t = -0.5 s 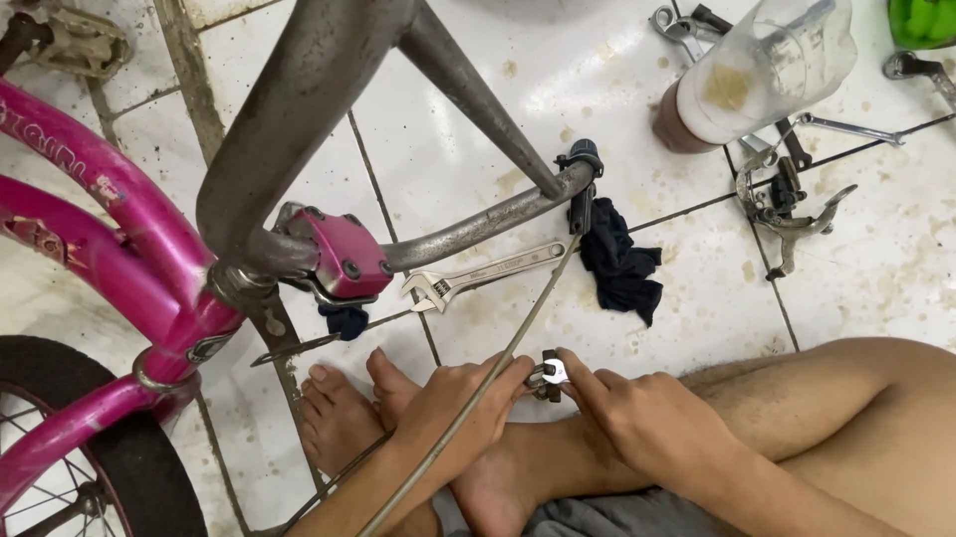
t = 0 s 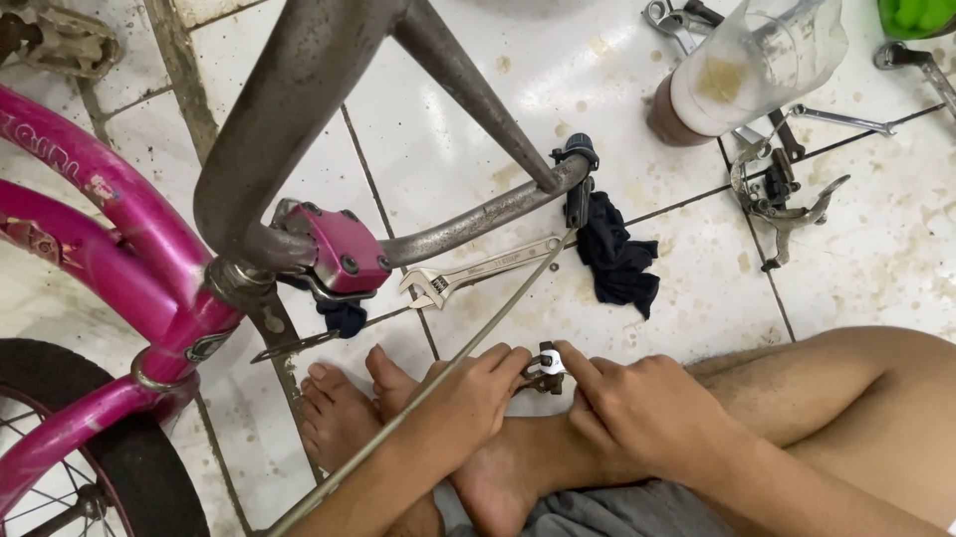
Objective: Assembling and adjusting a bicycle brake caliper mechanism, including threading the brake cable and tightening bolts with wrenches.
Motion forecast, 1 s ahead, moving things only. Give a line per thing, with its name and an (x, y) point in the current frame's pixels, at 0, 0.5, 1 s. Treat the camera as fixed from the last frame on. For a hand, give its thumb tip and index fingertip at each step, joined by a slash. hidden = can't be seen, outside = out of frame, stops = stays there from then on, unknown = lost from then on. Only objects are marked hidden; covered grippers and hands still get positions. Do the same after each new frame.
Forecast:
small silver open-end wrench: (557, 362) (587, 351) (598, 378)
metal brake caliper with cable: (541, 373) (562, 387) (566, 396)
left hand: (519, 387)/(524, 361) (513, 403)/(535, 375) (534, 408)/(546, 371)
right hand: (579, 398)/(573, 345) (593, 363)/(603, 355) (620, 402)/(605, 376)

